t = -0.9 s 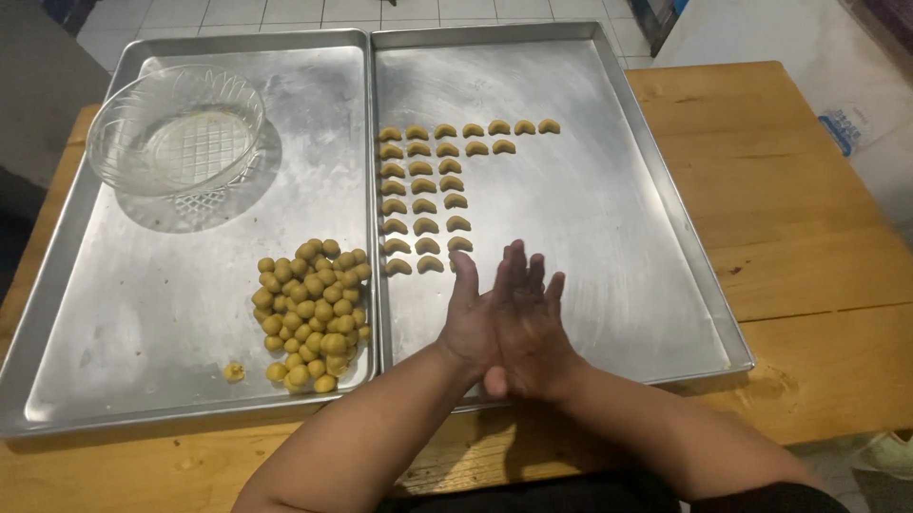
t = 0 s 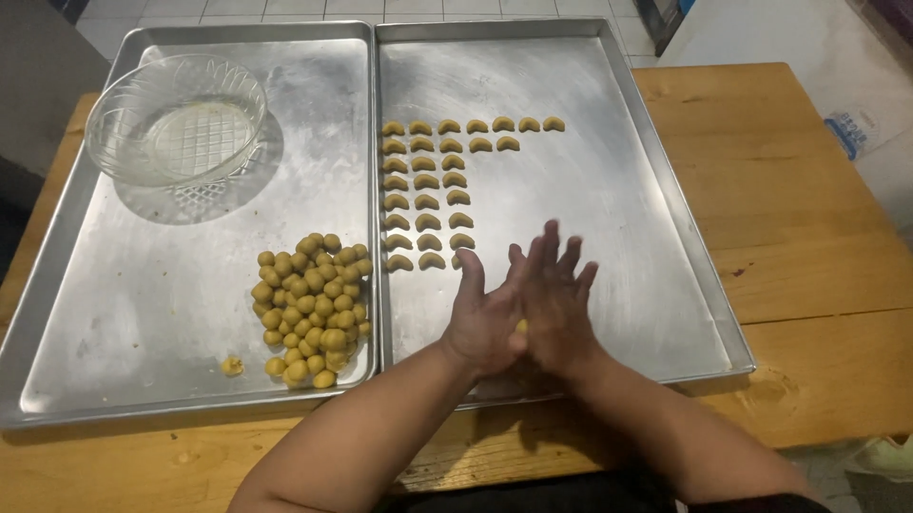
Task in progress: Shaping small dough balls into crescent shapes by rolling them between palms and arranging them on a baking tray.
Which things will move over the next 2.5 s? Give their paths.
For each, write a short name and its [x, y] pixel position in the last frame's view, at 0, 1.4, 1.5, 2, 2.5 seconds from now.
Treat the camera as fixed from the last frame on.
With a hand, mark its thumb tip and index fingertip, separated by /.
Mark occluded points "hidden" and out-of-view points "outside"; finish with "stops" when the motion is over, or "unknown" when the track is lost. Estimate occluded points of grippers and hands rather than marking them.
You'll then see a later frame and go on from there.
small yellow dough piece: [521, 326] [518, 327] [511, 320] [468, 344] [430, 365]
left hand: [449, 250]/[544, 271] [456, 237]/[566, 243] [460, 248]/[547, 253] [470, 235]/[514, 250] [438, 200]/[465, 199]
right hand: [509, 342]/[540, 246] [534, 338]/[530, 230] [518, 321]/[519, 267] [480, 311]/[477, 291] [450, 361]/[441, 362]

